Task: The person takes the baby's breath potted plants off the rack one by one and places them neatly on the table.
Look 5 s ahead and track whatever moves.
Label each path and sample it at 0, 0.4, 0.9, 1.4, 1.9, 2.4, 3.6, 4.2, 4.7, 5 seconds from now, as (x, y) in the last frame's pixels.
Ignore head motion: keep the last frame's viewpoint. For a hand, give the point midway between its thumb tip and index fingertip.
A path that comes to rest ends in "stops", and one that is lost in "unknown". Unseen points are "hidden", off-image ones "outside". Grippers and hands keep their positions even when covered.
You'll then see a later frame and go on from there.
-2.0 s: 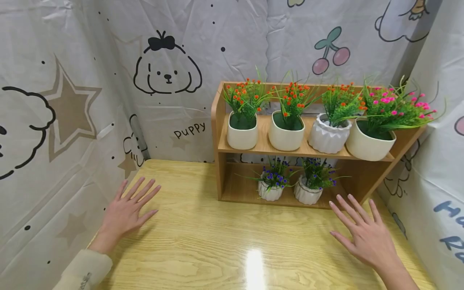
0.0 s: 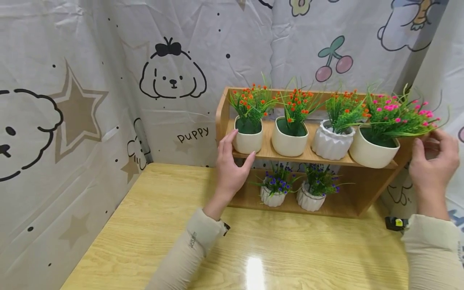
orange flowers in smooth cream pot: (249, 126) (251, 126) (251, 125) (252, 125) (252, 127) (252, 130) (233, 136) (196, 130) (180, 133) (182, 142)
left hand: (246, 141) (248, 139) (249, 135) (250, 134) (250, 135) (249, 139) (228, 147) (193, 146) (180, 147) (181, 153)

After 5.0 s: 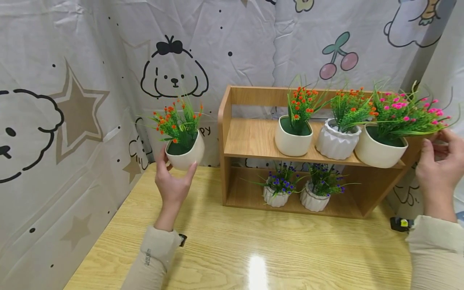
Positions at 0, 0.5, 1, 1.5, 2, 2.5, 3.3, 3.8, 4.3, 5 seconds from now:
orange flowers in smooth cream pot: (183, 142) (189, 159) (197, 167) (202, 172) (206, 178) (205, 180) (203, 186) stops
left hand: (183, 154) (187, 168) (193, 175) (198, 181) (201, 185) (200, 188) (199, 193) (194, 186) (184, 157) (274, 140)

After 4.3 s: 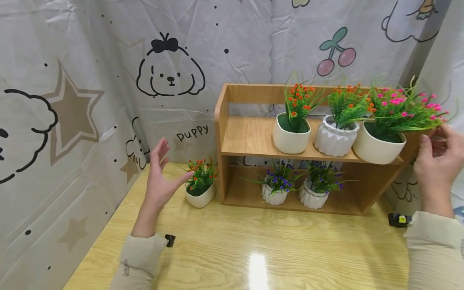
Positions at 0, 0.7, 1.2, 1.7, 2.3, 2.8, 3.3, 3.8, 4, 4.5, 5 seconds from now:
orange flowers in smooth cream pot: (293, 125) (293, 125) (293, 125) (295, 126) (296, 129) (290, 130) (280, 130) (263, 131) (254, 133) (217, 134) (180, 135)
left hand: (180, 157) (271, 138) (286, 128) (287, 129) (288, 133) (284, 134) (275, 135) (258, 137) (248, 140) (213, 143) (176, 147)

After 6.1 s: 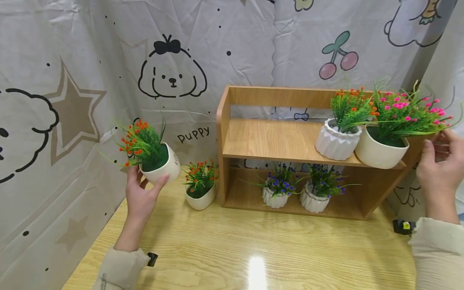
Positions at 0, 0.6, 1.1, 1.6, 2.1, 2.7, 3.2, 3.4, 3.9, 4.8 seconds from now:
orange flowers in smooth cream pot: (155, 156) (157, 170) (160, 177) (167, 181) (169, 183) (171, 187) stops
left hand: (159, 165) (159, 177) (159, 181) (164, 184) (167, 186) (168, 189) (168, 191) (168, 191) (160, 183) (254, 153)

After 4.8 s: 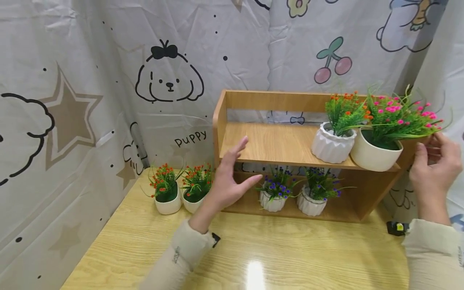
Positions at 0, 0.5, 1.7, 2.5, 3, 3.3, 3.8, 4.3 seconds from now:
orange flowers in ribbed white pot: (336, 134) (336, 134) (330, 134) (320, 133) (319, 133) (314, 132) (307, 135) (286, 142)
left hand: (251, 156) (317, 134) (319, 140) (310, 139) (309, 140) (306, 140) (299, 144) (279, 151)

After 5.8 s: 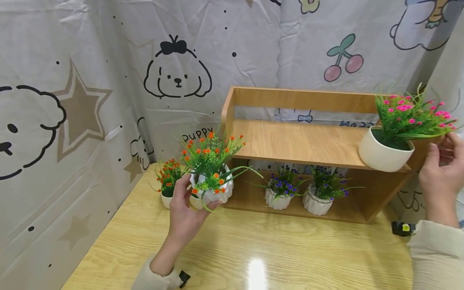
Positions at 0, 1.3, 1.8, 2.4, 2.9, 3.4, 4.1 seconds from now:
orange flowers in ribbed white pot: (211, 177) (186, 205) (186, 209) (187, 210) (189, 210) stops
left hand: (209, 186) (183, 214) (184, 216) (185, 216) stops

